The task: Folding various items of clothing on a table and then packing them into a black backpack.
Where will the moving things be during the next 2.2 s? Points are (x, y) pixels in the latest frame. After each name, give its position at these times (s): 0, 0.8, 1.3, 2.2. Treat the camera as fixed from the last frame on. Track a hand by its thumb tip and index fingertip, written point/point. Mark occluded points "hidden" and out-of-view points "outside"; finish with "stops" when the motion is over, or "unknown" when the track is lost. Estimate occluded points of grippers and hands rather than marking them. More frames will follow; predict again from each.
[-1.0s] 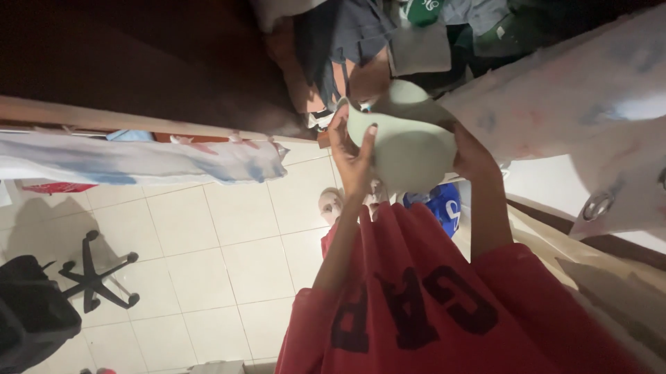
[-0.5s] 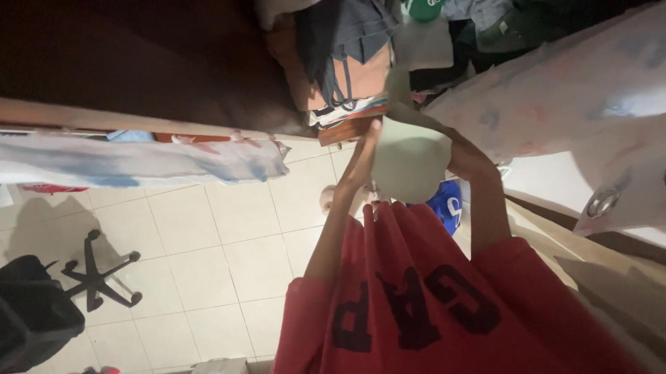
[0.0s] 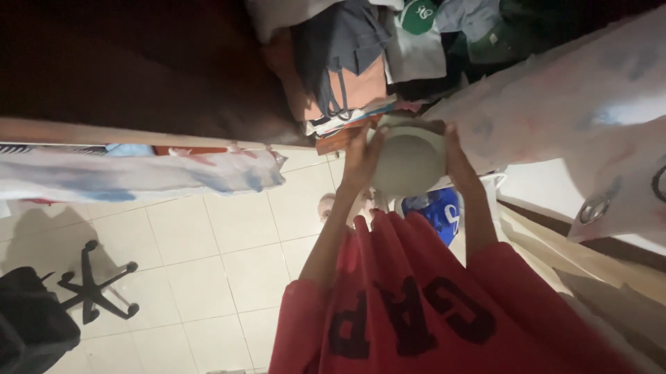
pale green bra: (406, 158) (415, 94) (371, 147) (405, 131)
rolled green socks with white markings: (418, 17) (418, 17) (412, 16) (471, 156)
left hand: (387, 132)/(384, 121) (430, 104)/(406, 97) (374, 153)/(361, 149) (410, 138)/(387, 127)
right hand: (446, 126)/(431, 121) (430, 122)/(442, 96) (419, 10)/outside (484, 128)/(465, 121)

